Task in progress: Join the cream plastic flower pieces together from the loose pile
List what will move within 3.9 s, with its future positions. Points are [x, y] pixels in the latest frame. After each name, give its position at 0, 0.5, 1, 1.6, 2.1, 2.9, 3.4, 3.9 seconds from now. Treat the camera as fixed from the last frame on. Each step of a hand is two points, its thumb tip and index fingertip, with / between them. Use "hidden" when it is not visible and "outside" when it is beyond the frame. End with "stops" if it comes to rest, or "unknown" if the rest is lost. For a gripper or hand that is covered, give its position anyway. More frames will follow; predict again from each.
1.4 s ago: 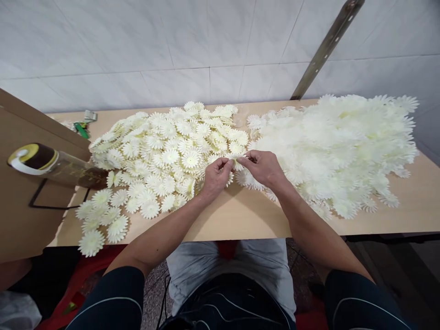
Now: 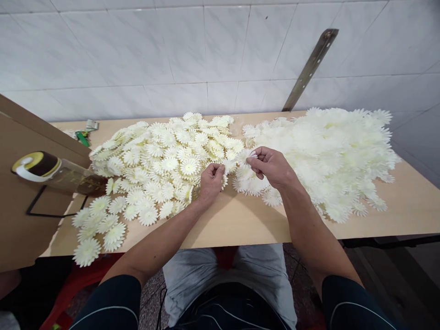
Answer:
cream plastic flower petal piece: [242, 159] [246, 162] [241, 166] [237, 166] [238, 168] [240, 171] [231, 170] [230, 172]
left hand: [227, 163]/[223, 171] [228, 169]/[224, 171] [233, 169]/[232, 164] [236, 164]/[230, 177] [238, 169]/[230, 175] [234, 169]/[231, 172] stops
right hand: [243, 160]/[252, 159] [248, 158]/[252, 155] [240, 162]/[247, 162] [240, 163]/[241, 161] [253, 150]/[254, 151] [287, 135]/[283, 137] [231, 164]/[243, 173] [256, 146]/[270, 165]

